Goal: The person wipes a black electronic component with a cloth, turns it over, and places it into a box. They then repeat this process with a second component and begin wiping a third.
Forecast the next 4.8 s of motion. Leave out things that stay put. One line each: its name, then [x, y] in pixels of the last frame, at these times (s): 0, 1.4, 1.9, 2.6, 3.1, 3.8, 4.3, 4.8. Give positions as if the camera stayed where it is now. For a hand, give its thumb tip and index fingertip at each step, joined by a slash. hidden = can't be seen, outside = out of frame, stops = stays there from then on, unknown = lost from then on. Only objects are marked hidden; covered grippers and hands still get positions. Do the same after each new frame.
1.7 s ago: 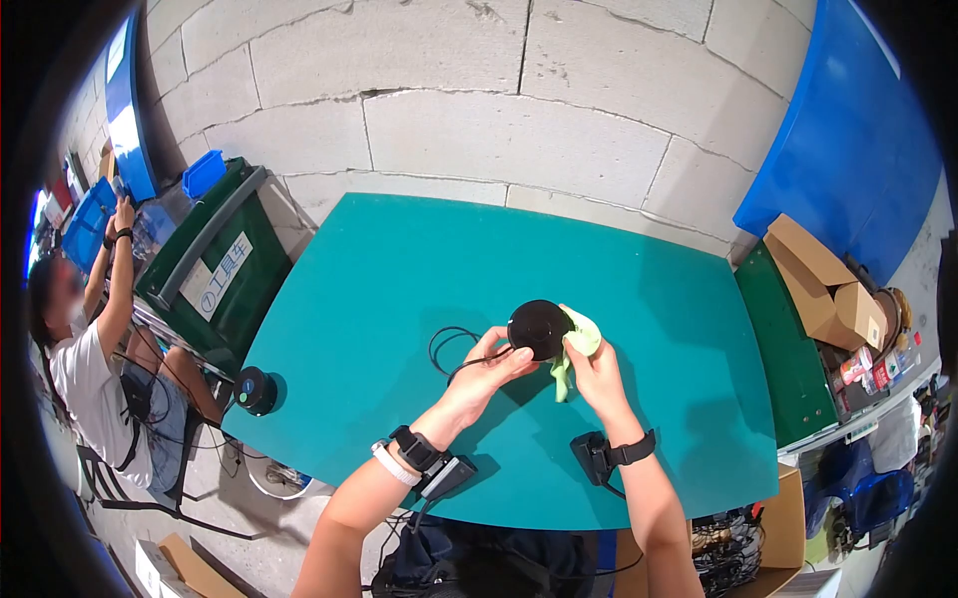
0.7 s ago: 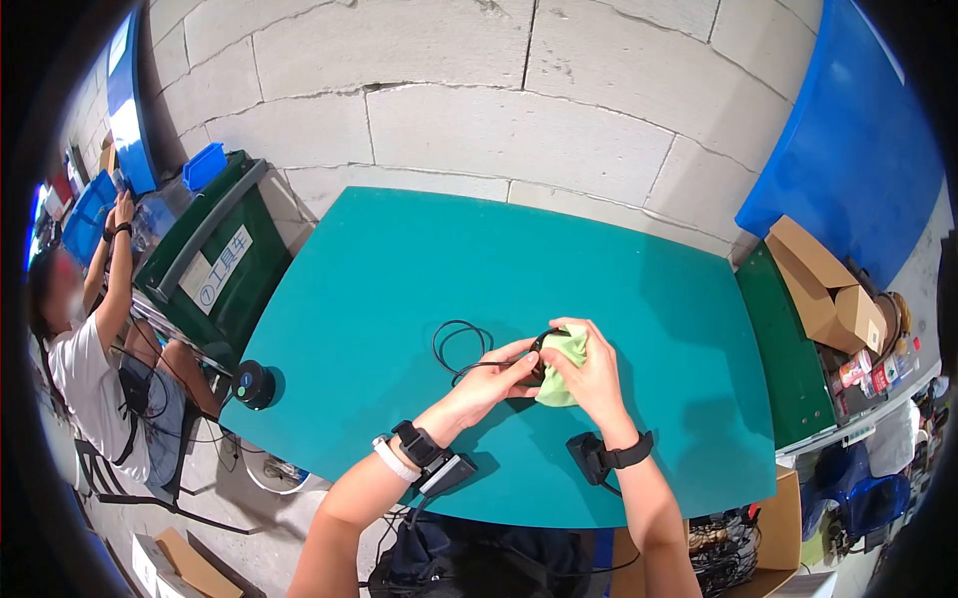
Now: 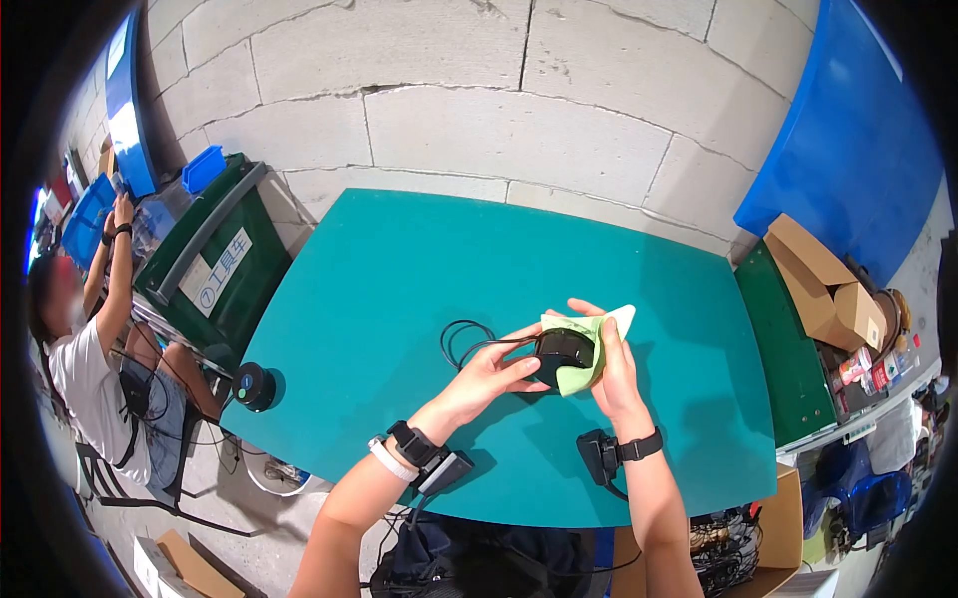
round black electronic component with cable: [563, 354] [529, 350] [528, 362] [532, 388] [482, 402] [415, 348] [407, 314] [413, 310]
light green cloth: [590, 342] [575, 354] [579, 327] [562, 342] [600, 331] [628, 326] [643, 312] [631, 333]
left hand: [537, 358]/[545, 325] [516, 337]/[526, 317] [520, 337]/[530, 329] [538, 361]/[549, 361] [484, 358]/[507, 383] [395, 306]/[424, 315] [380, 288]/[396, 289] [384, 290]/[401, 286]
right hand: [614, 314]/[570, 303] [593, 319]/[558, 323] [606, 319]/[583, 301] [562, 341]/[559, 332] [614, 317]/[607, 310] [650, 314]/[638, 306] [665, 316]/[656, 305] [657, 310]/[642, 309]

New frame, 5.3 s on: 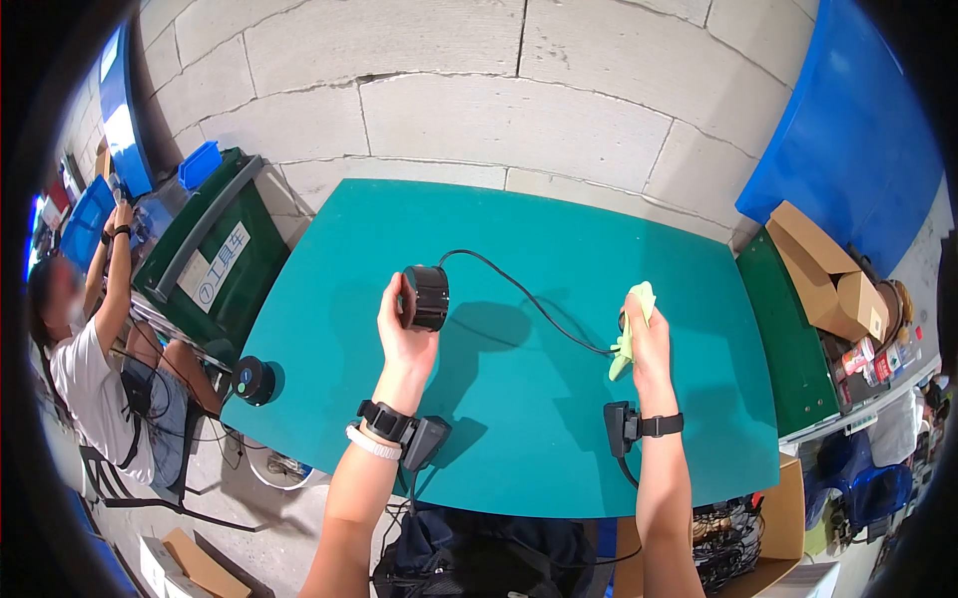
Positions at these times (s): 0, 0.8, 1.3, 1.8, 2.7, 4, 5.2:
round black electronic component with cable: [425, 298] [520, 326] [558, 329] [563, 329] [557, 324] [533, 320] [538, 335]
light green cloth: [635, 324] [672, 324] stops
left hand: [392, 278]/[409, 272] [508, 323]/[511, 295] [475, 308]/[482, 300] [469, 303]/[474, 284] [473, 298]/[480, 288] [515, 346]/[510, 302] [521, 357]/[517, 304]
right hand: [630, 299]/[621, 303] [547, 336]/[544, 302] [585, 316]/[560, 309] [591, 319]/[562, 314] [581, 314]/[563, 306] [557, 341]/[560, 301] [561, 347]/[569, 327]

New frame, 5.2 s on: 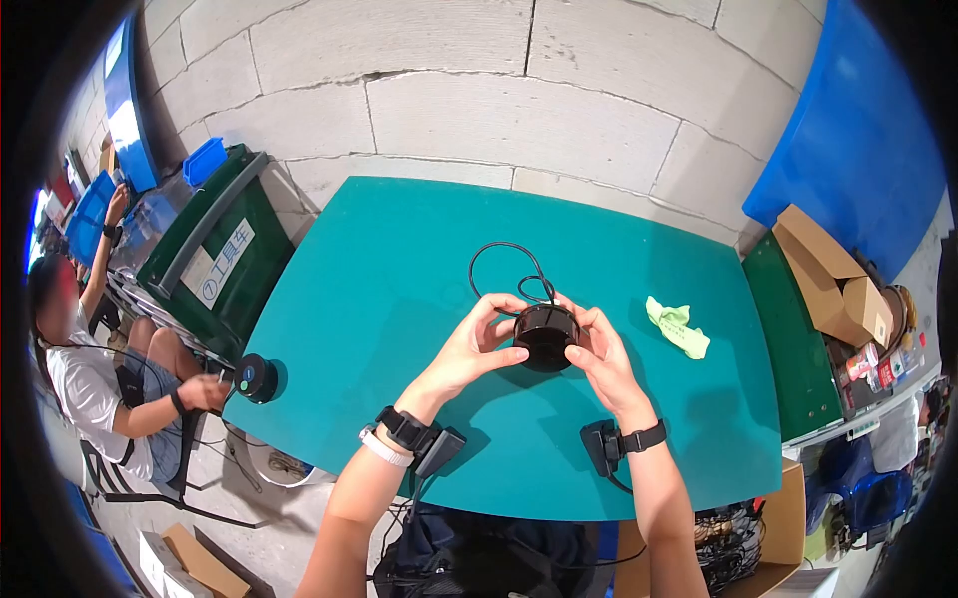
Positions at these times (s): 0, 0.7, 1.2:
round black electronic component with cable: [545, 336] [617, 436] [812, 509]
left hand: [527, 359]/[524, 305] [588, 429]/[599, 405] [572, 528]/[595, 521]
right hand: [567, 350]/[576, 329] [623, 420]/[621, 342] [823, 519]/[833, 508]

